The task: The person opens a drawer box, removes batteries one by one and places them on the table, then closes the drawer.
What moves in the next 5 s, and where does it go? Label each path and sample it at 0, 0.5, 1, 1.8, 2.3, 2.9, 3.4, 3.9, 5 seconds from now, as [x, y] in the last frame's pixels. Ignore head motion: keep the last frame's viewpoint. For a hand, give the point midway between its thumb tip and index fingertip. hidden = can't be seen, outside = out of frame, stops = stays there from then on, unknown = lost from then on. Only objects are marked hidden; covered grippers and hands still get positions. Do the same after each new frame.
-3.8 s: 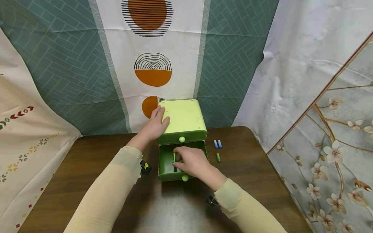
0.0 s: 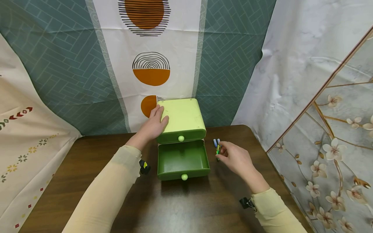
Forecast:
green and gold battery: [218, 150] [224, 153] stops
right hand: [216, 152] [222, 154] [223, 156] [221, 157] [220, 157] [220, 157] [219, 156] [221, 156] [211, 158]

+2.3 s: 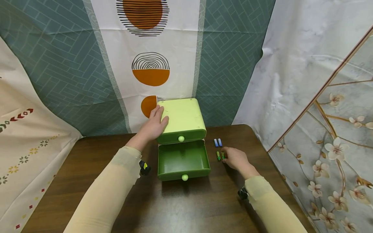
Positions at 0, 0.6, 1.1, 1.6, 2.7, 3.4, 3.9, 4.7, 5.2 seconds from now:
right hand: [221, 157] [220, 157] [220, 156] [221, 156] [211, 159] [205, 164] [201, 167] [190, 177] [183, 182]

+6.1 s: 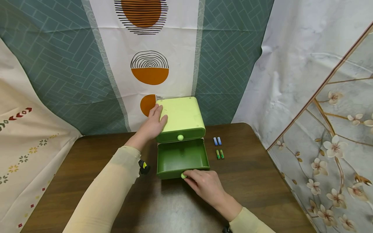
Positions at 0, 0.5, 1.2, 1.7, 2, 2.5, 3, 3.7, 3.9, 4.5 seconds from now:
green drawer with round knob: [183, 161] [183, 159] [182, 155] [181, 152] [181, 150] [181, 146] stops
right hand: [182, 178] [181, 176] [181, 167] [181, 159] [180, 155] [179, 150] stops

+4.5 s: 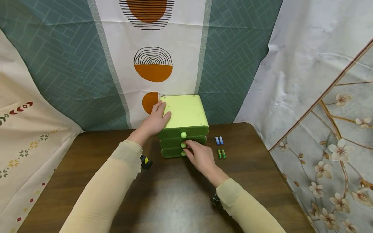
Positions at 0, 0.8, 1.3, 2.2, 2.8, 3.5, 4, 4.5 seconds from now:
right hand: [181, 148] [182, 156] [182, 156] [180, 156] [180, 156] [180, 157] [181, 161] [181, 164]

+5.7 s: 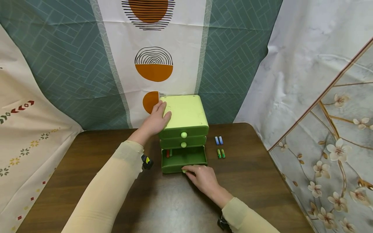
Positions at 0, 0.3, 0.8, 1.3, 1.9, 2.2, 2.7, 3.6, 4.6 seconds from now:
green drawer with round knob: [184, 161] [184, 162] [184, 164] [184, 165] [184, 167] stops
right hand: [181, 172] [181, 174] [182, 178] [182, 182] [182, 184] [182, 185] [182, 186] [182, 185] [177, 168]

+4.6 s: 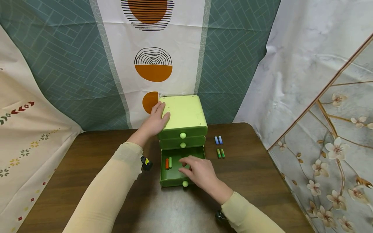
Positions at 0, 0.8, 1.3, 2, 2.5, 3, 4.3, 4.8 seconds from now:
right hand: [177, 167] [171, 163] [169, 164] [168, 164] [168, 163] [167, 163] [170, 165] [172, 165]

